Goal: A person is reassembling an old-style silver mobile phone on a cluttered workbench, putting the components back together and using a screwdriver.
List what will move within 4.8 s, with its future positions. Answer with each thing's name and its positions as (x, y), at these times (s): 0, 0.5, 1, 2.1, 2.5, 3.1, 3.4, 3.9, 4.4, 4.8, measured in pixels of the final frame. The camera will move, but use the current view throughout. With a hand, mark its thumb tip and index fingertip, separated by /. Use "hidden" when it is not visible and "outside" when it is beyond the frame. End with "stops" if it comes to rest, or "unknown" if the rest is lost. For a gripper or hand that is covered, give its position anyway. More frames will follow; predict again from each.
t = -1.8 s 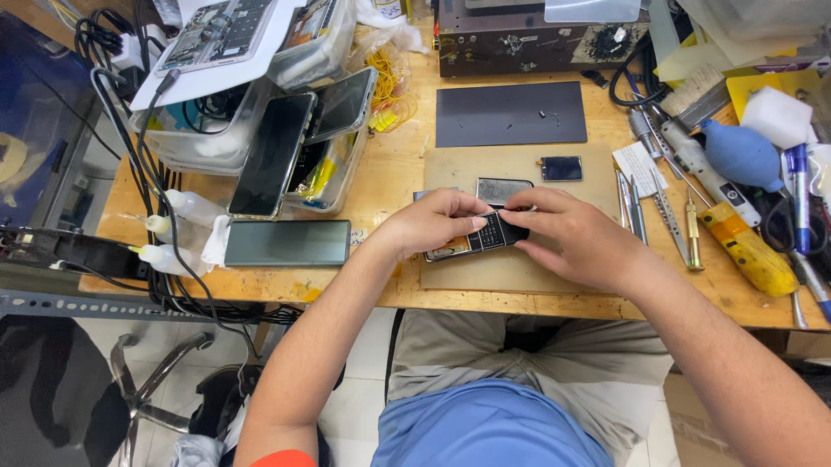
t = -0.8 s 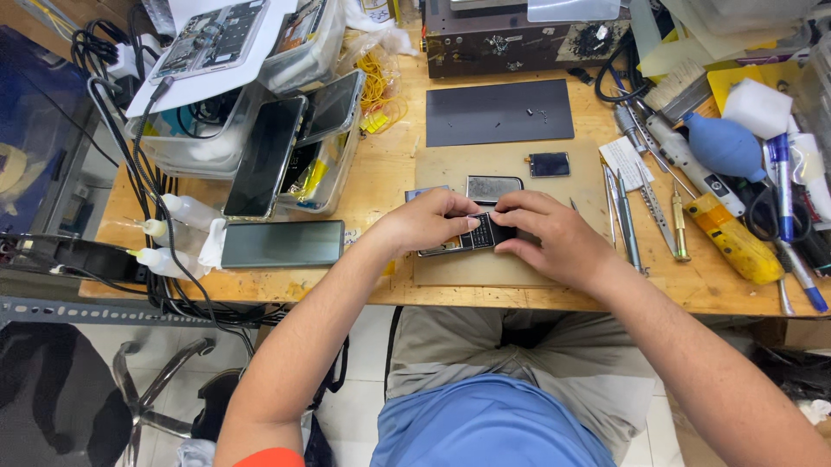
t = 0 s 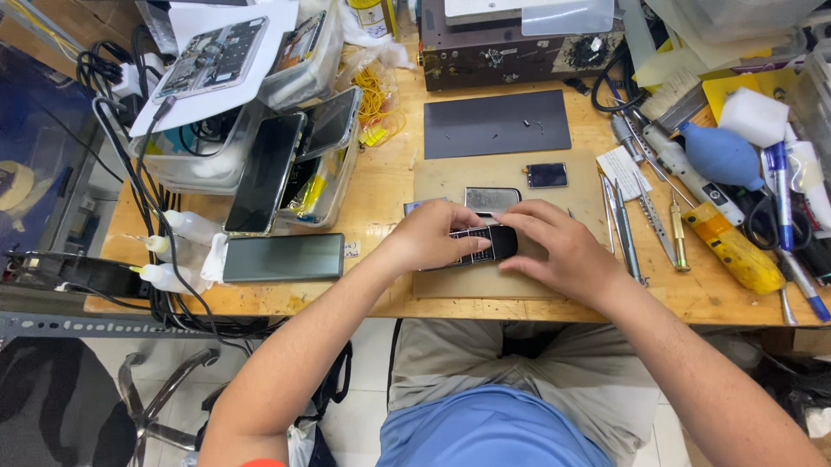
silver and black mobile phone: (470, 245) (499, 240) (498, 251) (488, 240) (481, 230) (469, 248) (466, 256) stops
left hand: (480, 245)/(488, 231) (491, 239)/(505, 228) (488, 254)/(497, 249) (493, 262)/(502, 239) (479, 254)/(485, 229) (479, 247)/(497, 228) (483, 251)/(499, 241) (484, 259)/(502, 248) stops
right hand: (499, 265)/(496, 218) (525, 245)/(526, 226) (520, 255)/(517, 242) (492, 265)/(522, 205) (477, 251)/(510, 204) (500, 243)/(497, 203) (505, 260)/(497, 223) (509, 262)/(496, 225) (509, 266)/(494, 227) (509, 259)/(492, 225)

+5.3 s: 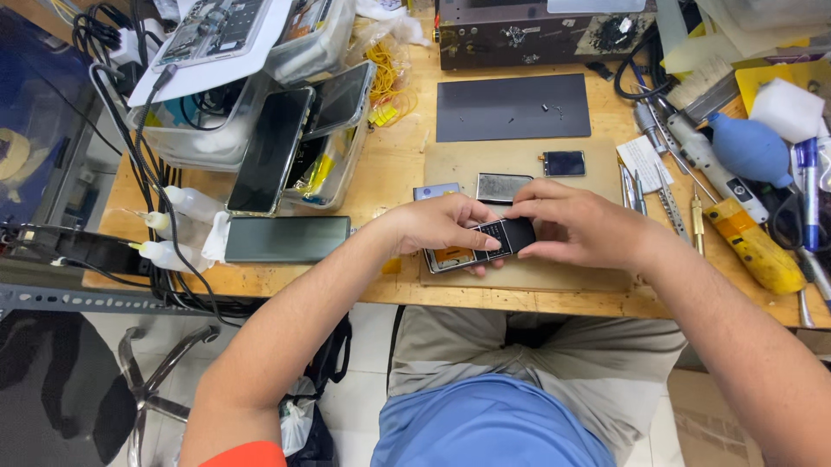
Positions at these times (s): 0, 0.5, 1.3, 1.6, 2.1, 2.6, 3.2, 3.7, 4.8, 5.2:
silver and black mobile phone: (480, 245) (481, 245) (479, 246) (476, 247) (503, 225) (501, 233) (505, 231) (506, 231) (500, 233) (501, 235)
dark gray precision screwdriver: (640, 198) (640, 198) (640, 198) (640, 198) (640, 198) (643, 226) (735, 203) (616, 227) (541, 230) (542, 242)
left hand: (499, 250)/(511, 241) (498, 249)/(511, 243) (498, 251)/(513, 244) (496, 251)/(514, 244) (497, 233)/(520, 218) (521, 248)/(517, 236) (524, 261)/(529, 203) (517, 252)/(518, 204) (518, 254)/(507, 216) (515, 257)/(509, 219)
right hand: (522, 257)/(507, 218) (522, 257)/(506, 220) (522, 260)/(514, 222) (514, 260)/(508, 223) (534, 236)/(530, 232) (631, 251)/(658, 244) (816, 211)/(773, 203) (601, 230)/(668, 201) (539, 221)/(530, 211) (541, 216)/(553, 202)

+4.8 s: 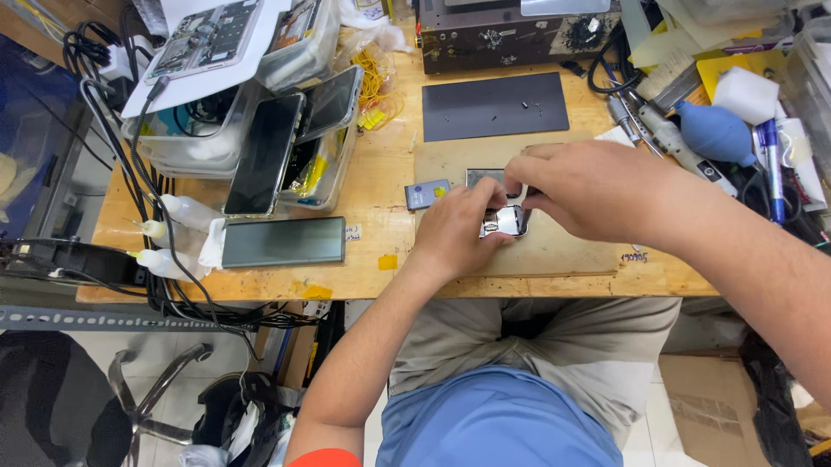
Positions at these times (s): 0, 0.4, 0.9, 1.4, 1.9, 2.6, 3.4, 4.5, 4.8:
dark gray precision screwdriver: (530, 204) (532, 216) (530, 216) (535, 215) (534, 215) (531, 218) (556, 196) (555, 203) (558, 208)
left hand: (509, 241)/(496, 204) (506, 243)/(499, 206) (505, 244)/(496, 208) (507, 241)/(494, 205) (507, 241)/(491, 205) (509, 243)/(495, 205) (515, 242)/(523, 191) (513, 244)/(521, 184) (513, 244)/(527, 176)
right hand: (528, 204)/(518, 195) (529, 199)/(539, 186) (531, 199)/(553, 196) (522, 199)/(567, 184) (521, 198)/(570, 192) (539, 199)/(553, 195) (537, 208)/(534, 142) (537, 205)/(531, 160) (530, 214)/(542, 169)

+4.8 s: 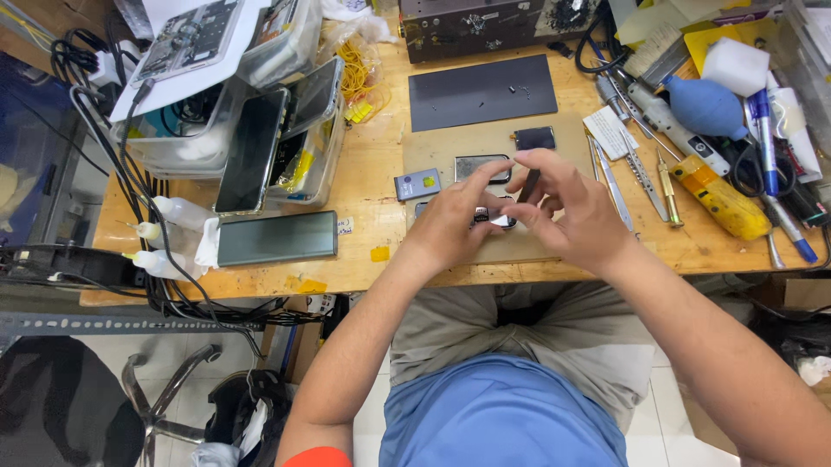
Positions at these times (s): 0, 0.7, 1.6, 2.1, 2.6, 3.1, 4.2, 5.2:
dark gray precision screwdriver: (526, 191) (527, 193) (522, 185) (523, 179) (523, 186) (590, 155) (584, 150) (546, 156)
left hand: (499, 231)/(509, 162) (499, 234)/(509, 156) (496, 230)/(499, 167) (495, 231)/(495, 166) (493, 234)/(492, 178) (479, 105)/(482, 76) (501, 169)/(491, 128) (509, 174)/(507, 128)
right hand: (512, 200)/(519, 154) (516, 202)/(516, 164) (516, 194)/(513, 156) (512, 190)/(512, 145) (515, 197)/(519, 154) (575, 155)/(635, 112) (577, 149)/(655, 120) (538, 156)/(580, 112)

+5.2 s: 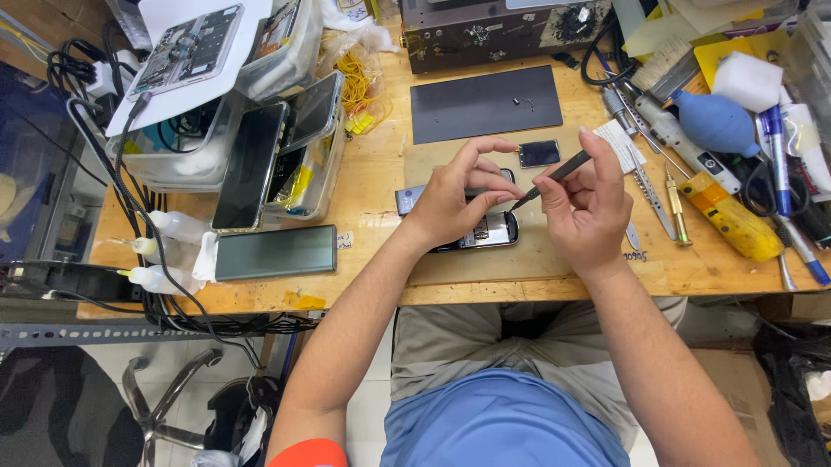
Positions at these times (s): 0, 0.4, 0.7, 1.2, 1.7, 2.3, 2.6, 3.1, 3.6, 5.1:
dark gray precision screwdriver: (552, 178) (535, 174) (531, 173) (524, 162) (520, 164) (519, 163) (528, 161) (521, 173) (525, 175) (478, 157)
left hand: (514, 194)/(512, 148) (510, 194)/(507, 143) (507, 191)/(504, 141) (531, 200)/(522, 146) (527, 208)/(526, 175) (530, 196)/(515, 184) (532, 209)/(527, 176) (435, 130)/(440, 116) (423, 170)/(428, 152) (423, 179)/(428, 164)
right hand: (544, 177)/(588, 134) (530, 172)/(555, 125) (528, 171)/(548, 123) (510, 165)/(520, 130) (513, 157)/(515, 128) (514, 156)/(510, 130) (520, 171)/(514, 155) (519, 164)/(507, 139) (514, 180)/(528, 131) (468, 158)/(476, 151)

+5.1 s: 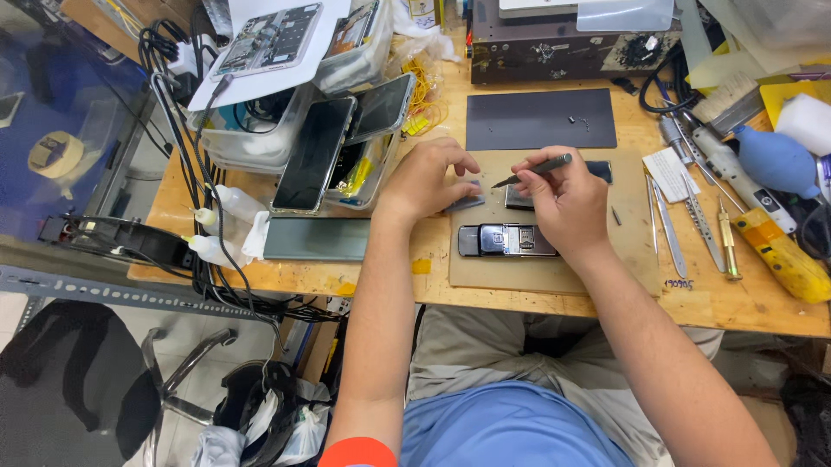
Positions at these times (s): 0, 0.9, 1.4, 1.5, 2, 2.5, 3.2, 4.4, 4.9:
dark gray precision screwdriver: (535, 170) (549, 173) (561, 188) (553, 196) (528, 195) (511, 181) (495, 216) (500, 224) (506, 218)
left hand: (473, 186)/(481, 172) (489, 189)/(493, 186) (503, 169)/(496, 127) (484, 146)/(481, 122) (496, 175)/(495, 171) (511, 218)/(509, 198) (501, 215)/(505, 214) (516, 214)/(508, 207) (505, 215)/(506, 207)
right hand: (525, 170)/(534, 164) (546, 170)/(557, 162) (550, 188)/(607, 145) (546, 197)/(594, 157) (530, 198)/(540, 159) (505, 171)/(511, 155) (496, 203)/(508, 203) (500, 198)/(533, 200) (522, 200)/(532, 203)

